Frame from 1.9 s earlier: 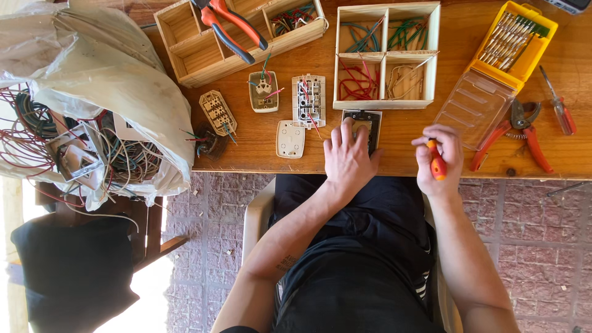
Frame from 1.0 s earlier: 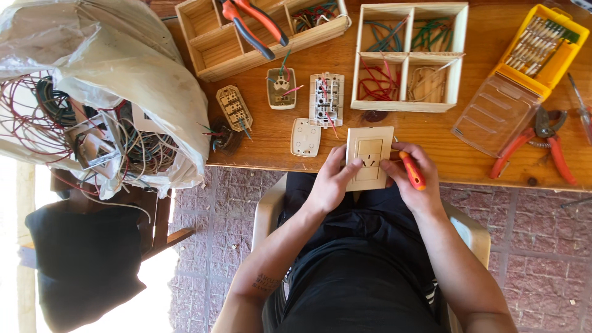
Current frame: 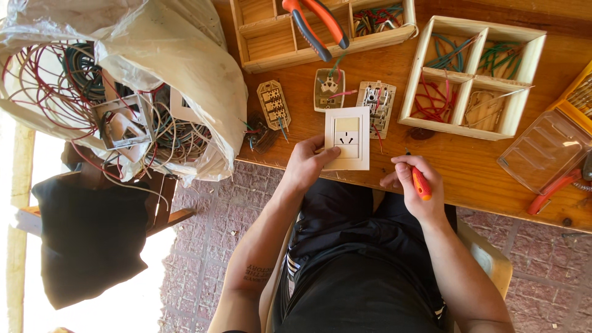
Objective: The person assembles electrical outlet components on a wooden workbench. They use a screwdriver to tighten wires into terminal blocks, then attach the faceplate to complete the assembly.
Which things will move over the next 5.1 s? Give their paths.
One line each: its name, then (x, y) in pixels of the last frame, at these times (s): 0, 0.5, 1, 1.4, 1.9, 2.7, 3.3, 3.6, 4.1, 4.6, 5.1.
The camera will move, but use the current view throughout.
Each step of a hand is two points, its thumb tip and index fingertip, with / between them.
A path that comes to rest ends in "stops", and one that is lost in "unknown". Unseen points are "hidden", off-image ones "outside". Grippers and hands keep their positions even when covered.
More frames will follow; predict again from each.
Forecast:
white outlet faceplate with switch: (347, 139) (357, 120) (332, 112) (340, 101) (340, 85) stops
red and orange screwdriver: (418, 179) (415, 173) (418, 172) (419, 176) (425, 183) (460, 180) (465, 182) (462, 184) (465, 174) (463, 173) (457, 174)
white terminal block with red wires: (376, 107) (376, 107) (376, 107) (376, 107) (376, 107) (382, 124) (406, 160) (418, 152) (423, 150) stops
left hand: (342, 148)/(341, 140) (347, 126)/(354, 124) (323, 121)/(322, 116) (334, 109)/(318, 99) (347, 117)/(349, 102) (378, 142)/(384, 132) (402, 181)/(408, 169) (415, 172)/(419, 161) (419, 169)/(426, 159) stops
right hand: (396, 164)/(389, 164) (396, 159)/(388, 158) (398, 161)/(391, 160) (400, 164)/(392, 162) (406, 171)/(399, 167) (450, 178)/(433, 167) (461, 187)/(468, 178) (464, 190)/(465, 180) (469, 180)/(466, 169) (466, 177)/(464, 172) (454, 178)/(458, 171)

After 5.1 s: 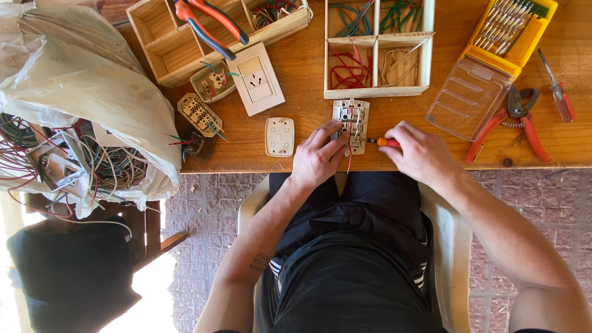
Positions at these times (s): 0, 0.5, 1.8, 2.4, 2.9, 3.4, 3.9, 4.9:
red and orange screwdriver: (388, 142) (386, 140) (381, 139) (374, 137) (373, 138) (394, 144) (380, 146) (377, 144)
right hand: (386, 147)/(388, 140) (382, 148)/(384, 139) (373, 146)/(375, 137) (375, 141)/(376, 137) (374, 143)/(372, 140) (388, 149)/(388, 145) (374, 153)/(377, 144) (376, 148)/(378, 146)

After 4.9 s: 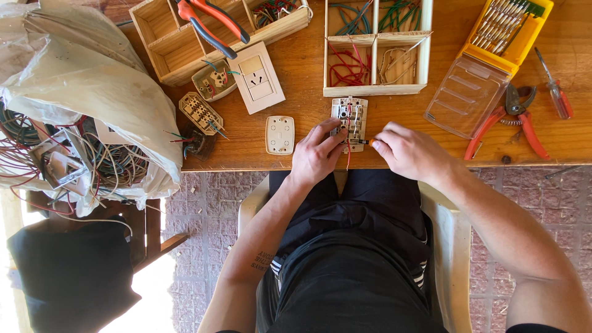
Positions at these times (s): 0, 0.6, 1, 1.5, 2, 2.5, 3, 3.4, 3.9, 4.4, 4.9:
red and orange screwdriver: (376, 142) (373, 141) (372, 141) (378, 141) (390, 135) (382, 128) stops
right hand: (375, 146)/(376, 144) (371, 144)/(373, 142) (375, 144)/(376, 144) (374, 149)/(376, 136) (386, 140)/(387, 129) (378, 134)/(378, 124) (375, 130)/(376, 131) (378, 126)/(378, 126) (375, 133)/(376, 126) (371, 134)/(375, 126) (376, 131)/(378, 125)

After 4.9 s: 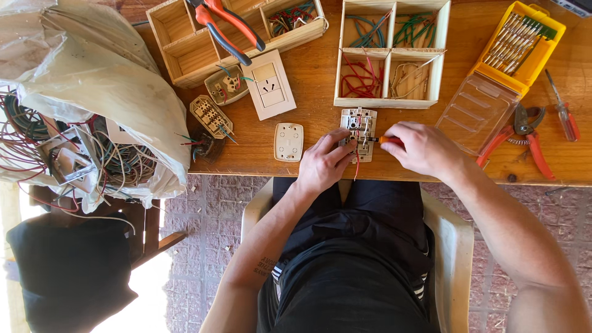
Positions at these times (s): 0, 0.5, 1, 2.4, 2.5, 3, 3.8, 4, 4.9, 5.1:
red and orange screwdriver: (388, 140) (388, 140) (384, 138) (390, 127) (389, 126) stops
right hand: (386, 144)/(388, 138) (385, 147)/(387, 136) (385, 141)/(387, 138) (385, 131)/(386, 123) stops

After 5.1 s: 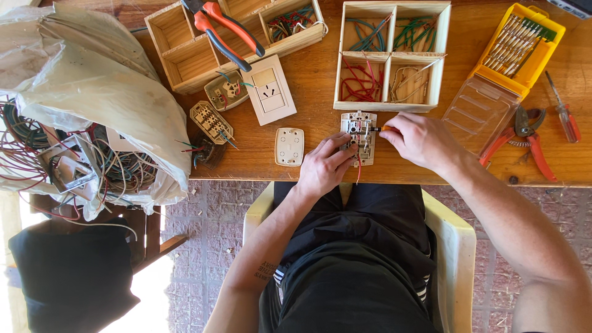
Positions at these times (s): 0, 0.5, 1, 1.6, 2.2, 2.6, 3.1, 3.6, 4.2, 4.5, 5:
red and orange screwdriver: (386, 130) (386, 130) (402, 130) (396, 128) (398, 128) (395, 130) (395, 128) (391, 129) (388, 132) (384, 132) (380, 130)
right hand: (385, 133)/(388, 127) (384, 135)/(392, 132) (395, 134)/(401, 128) (392, 130)/(393, 127) (392, 133)/(397, 123) (390, 139)/(393, 126) (392, 134)/(393, 125) (389, 135)/(391, 127) (385, 135)/(388, 129) (384, 135)/(385, 129) (380, 134)/(381, 128)

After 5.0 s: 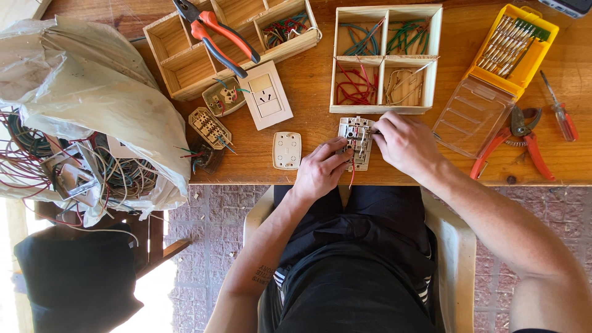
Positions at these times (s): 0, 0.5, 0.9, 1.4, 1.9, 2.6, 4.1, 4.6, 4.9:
red and orange screwdriver: (376, 132) (380, 128) hidden hidden hidden hidden (404, 139) stops
left hand: (350, 160)/(353, 154) (349, 161)/(351, 153) (348, 161)/(351, 153) (347, 160)/(352, 152) (348, 159)/(352, 152) (348, 160)/(352, 153) (352, 159)/(354, 151) (356, 165)/(359, 156) (357, 162)/(361, 162)
right hand: (376, 136)/(377, 130) (383, 132)/(382, 126) (372, 136)/(363, 135) (370, 131)/(365, 139) (359, 144)/(352, 142) (370, 144)/(365, 151) (398, 110)/(389, 108) (356, 142)/(354, 129) (355, 140)/(352, 136)

